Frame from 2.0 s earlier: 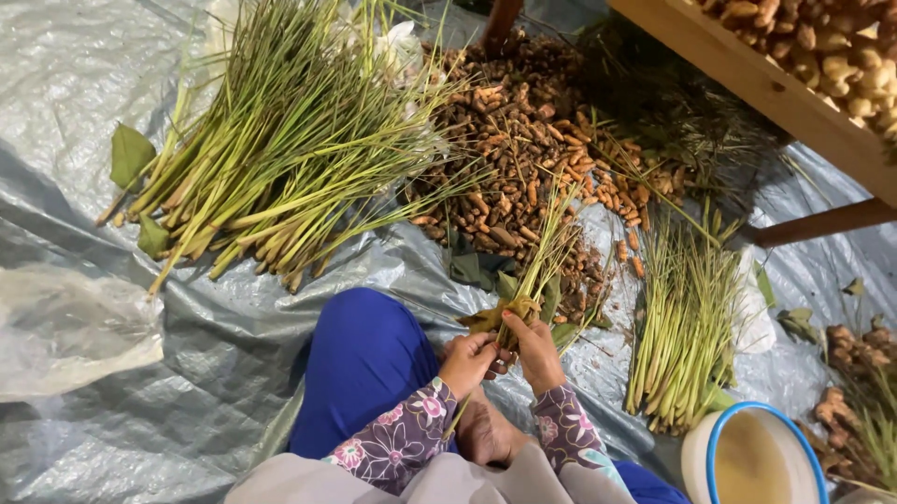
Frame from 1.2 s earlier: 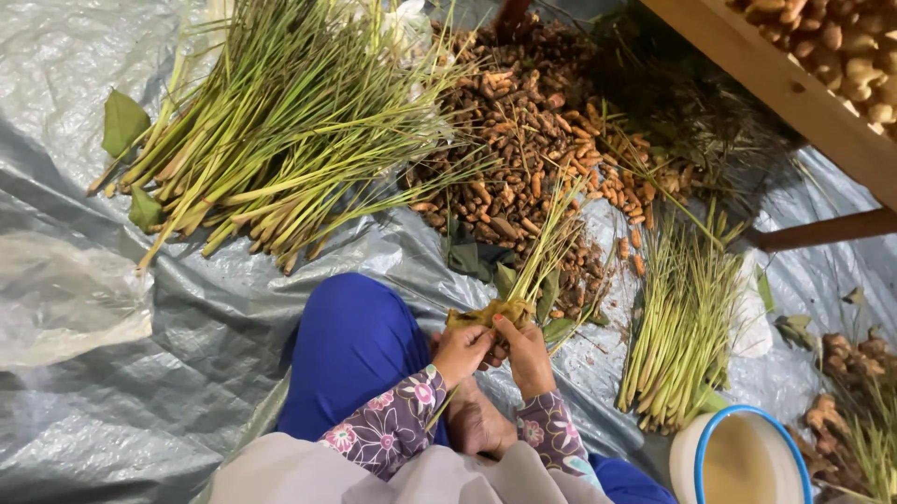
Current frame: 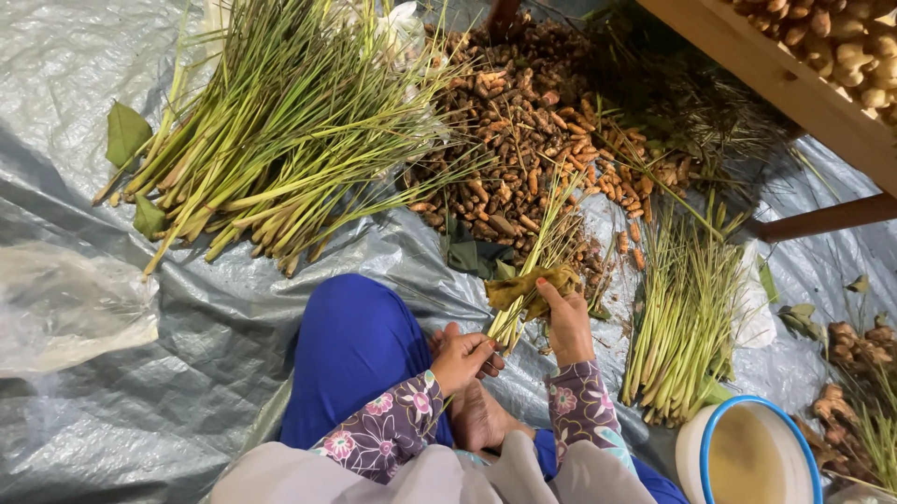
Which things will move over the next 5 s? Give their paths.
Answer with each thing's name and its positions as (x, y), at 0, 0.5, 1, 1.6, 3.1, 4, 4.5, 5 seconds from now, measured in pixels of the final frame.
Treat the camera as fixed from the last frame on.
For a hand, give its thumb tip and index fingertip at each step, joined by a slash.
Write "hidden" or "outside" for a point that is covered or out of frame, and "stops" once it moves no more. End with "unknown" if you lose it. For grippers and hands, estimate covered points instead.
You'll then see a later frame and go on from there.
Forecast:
yellow-brown wiping cloth: (530, 288) (537, 280) (549, 274) (560, 271) (663, 341) (542, 325) (528, 358) (522, 354)
single lemongrass stalk: (484, 350) (485, 349) (490, 342) (490, 342) (461, 359) (502, 380) (501, 376) (513, 386)
left hand: (493, 343)/(503, 350) (491, 348)/(499, 353) (489, 345)/(497, 352) (488, 345)/(495, 352) (469, 323)/(484, 316) (498, 389)/(504, 385) (509, 364)/(508, 376) (521, 392)/(513, 405)
right hand: (537, 281)/(538, 277) (547, 274)/(549, 271) (562, 269)/(564, 265) (569, 268)/(574, 262) (676, 359)/(679, 346) (559, 316)/(546, 321) (531, 362)/(512, 372) (530, 358)/(519, 356)

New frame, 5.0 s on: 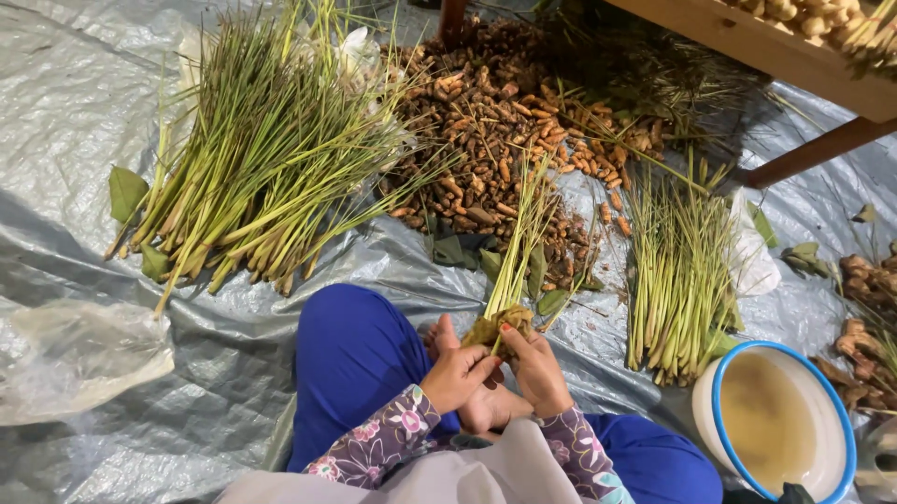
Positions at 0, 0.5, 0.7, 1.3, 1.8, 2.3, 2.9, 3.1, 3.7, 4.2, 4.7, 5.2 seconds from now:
yellow-brown wiping cloth: (498, 326) (503, 317) (514, 310) (493, 327) (503, 327) (507, 319) (505, 322) (506, 320) (515, 312) (519, 311) (519, 319) (523, 329)
single lemongrass stalk: (492, 357) (494, 362) (490, 347) (489, 358) (490, 358) (495, 361) (493, 357) (496, 356) (498, 356) (499, 356) (504, 361) (507, 377)
left hand: (497, 360)/(493, 375) (495, 375)/(494, 392) (487, 361)/(495, 371) (478, 348)/(485, 368) (492, 366)/(497, 373) (491, 387)/(492, 401) (495, 361)/(498, 366) (496, 363)/(495, 369) (494, 380)/(497, 380) (495, 380)/(498, 382) (504, 366)/(507, 371) (509, 381)/(508, 388)
right hand: (505, 329)/(496, 329) (515, 313)/(505, 313) (530, 303)/(511, 305) (498, 329)/(494, 350) (495, 329)/(496, 340) (504, 317)/(496, 325) (497, 323)/(489, 325) (500, 320)/(494, 328) (513, 311)/(510, 324) (519, 306)/(509, 316) (515, 318)/(514, 333) (518, 330)/(515, 344)

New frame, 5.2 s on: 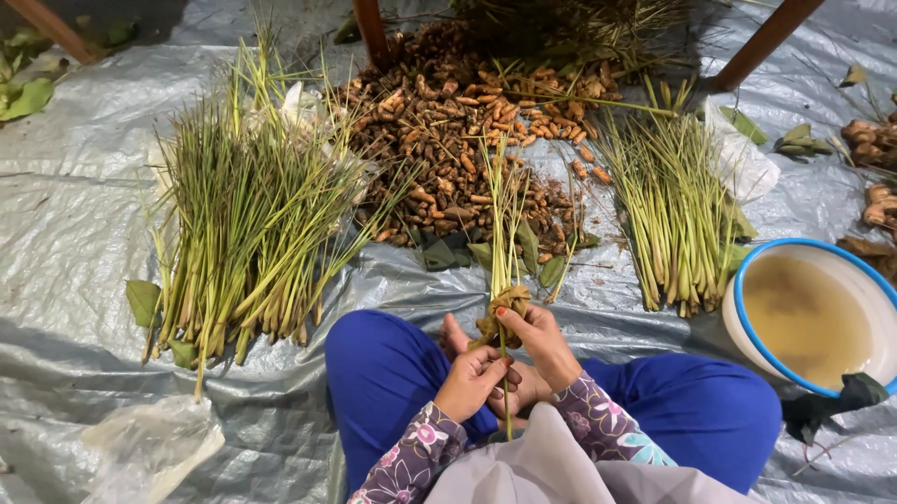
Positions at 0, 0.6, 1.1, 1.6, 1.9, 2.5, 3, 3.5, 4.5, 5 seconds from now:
yellow-brown wiping cloth: (505, 308) (523, 333) (538, 308) (503, 241) (484, 215) (513, 227) (510, 260) (523, 251) (514, 253) (527, 245)
single lemongrass stalk: (505, 357) (524, 370) (534, 328) (487, 168) (485, 136) (512, 145) (524, 175) (542, 201) (530, 194) (538, 209)
left hand: (509, 360)/(510, 367) (534, 399)/(536, 379) (537, 393)/(550, 382) (502, 256)/(510, 264) (474, 237)/(481, 247) (517, 259)/(521, 251) (511, 284)/(516, 278) (524, 306)/(521, 304) (519, 288)/(521, 287) (524, 303)/(523, 305)
right hand: (500, 310)/(502, 324) (521, 330)/(513, 334) (555, 292)/(555, 318) (504, 246)/(503, 269) (480, 231)/(477, 238) (518, 235)/(511, 253) (509, 270)/(506, 274) (526, 245)/(520, 247) (517, 258)/(510, 263) (535, 241)/(525, 242)

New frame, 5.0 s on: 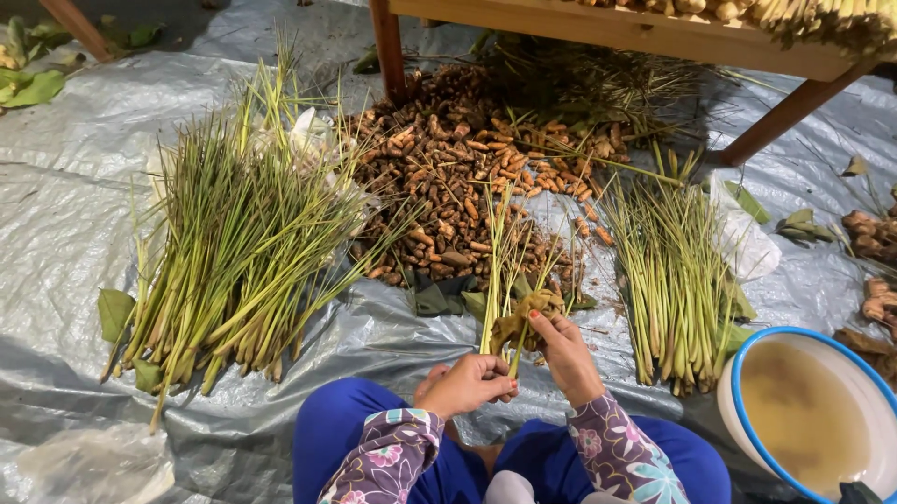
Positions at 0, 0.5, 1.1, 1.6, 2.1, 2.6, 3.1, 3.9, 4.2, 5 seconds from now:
single lemongrass stalk: (540, 283) (511, 301) (513, 324) (516, 348) (506, 358) (512, 369) (499, 380) (491, 385) (490, 394) (484, 395)
left hand: (515, 382)/(514, 383) (514, 363)/(515, 363) (517, 366)/(521, 366) (516, 375)/(519, 383) (513, 363)/(515, 370) (516, 379)/(516, 389) (509, 360)/(513, 361) (512, 358)/(514, 364) (510, 362)/(513, 372) (506, 367)/(506, 378)
right hand: (533, 315)/(523, 314) (513, 323)/(510, 323) (522, 325)/(512, 325) (524, 325)/(518, 319) (513, 330)/(510, 333) (528, 319)/(523, 317) (513, 326)/(513, 322) (514, 320)/(518, 322) (526, 312)/(527, 315) (542, 302)/(545, 309)

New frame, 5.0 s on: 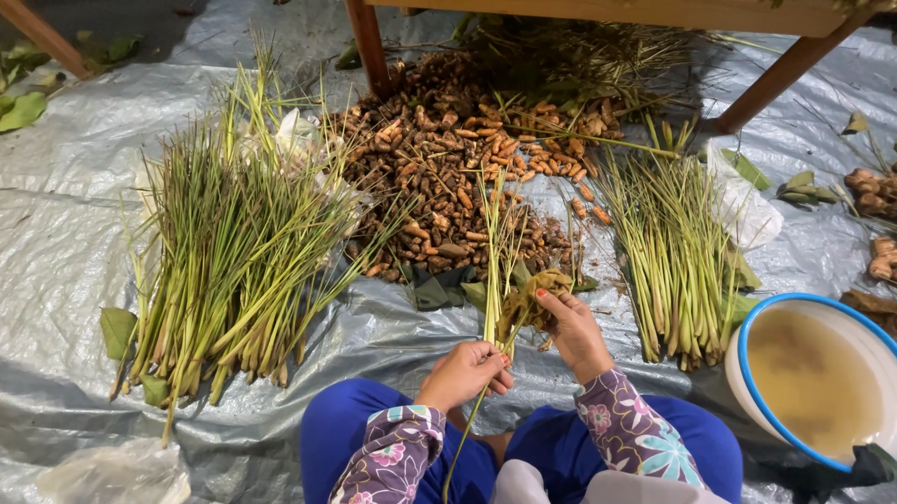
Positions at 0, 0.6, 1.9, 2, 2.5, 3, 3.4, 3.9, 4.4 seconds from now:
yellow-brown wiping cloth: (535, 298) (546, 292) (513, 344) (504, 370) (479, 374) (493, 358) (494, 355) (496, 352) (523, 311)
single lemongrass stalk: (486, 386) (486, 387) (449, 301) (440, 283) (434, 283) (457, 265) (458, 265) (458, 251) (520, 261)
left hand: (506, 357)/(507, 367) (503, 362)/(505, 371) (442, 270)/(447, 272) (434, 262)/(441, 263) (423, 261)/(430, 260) (467, 284)/(466, 276) (471, 289)/(469, 283) (481, 293)/(480, 290) (511, 356)/(506, 345)
right hand: (538, 288)/(542, 295) (553, 282)/(554, 283) (523, 323)/(523, 341) (512, 342)/(514, 363) (471, 380)/(480, 387) (485, 350)/(492, 364) (485, 350)/(492, 364) (487, 343)/(496, 357) (509, 304)/(509, 319)

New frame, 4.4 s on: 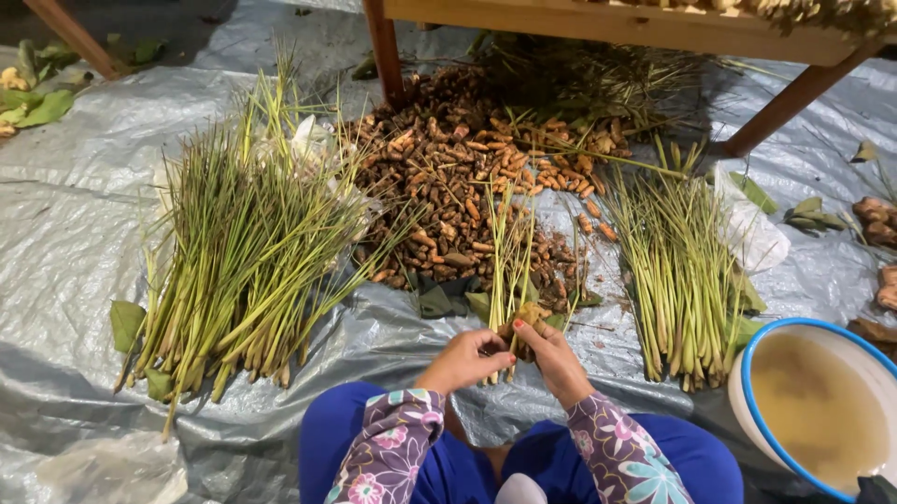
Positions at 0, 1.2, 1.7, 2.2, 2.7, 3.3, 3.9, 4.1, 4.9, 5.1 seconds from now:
single lemongrass stalk: (526, 273) (530, 268) (523, 268) (522, 278) (526, 296) (522, 308) (519, 317) (521, 324) (518, 343) (518, 348)
left hand: (513, 366)/(508, 355) (510, 364)/(509, 358) (515, 359)/(514, 363) (512, 367)/(514, 364) (515, 379)/(514, 375) (515, 366)/(518, 363) (514, 352)/(517, 350) (516, 362)/(517, 358) (517, 356)/(520, 354) (518, 367)/(519, 366)

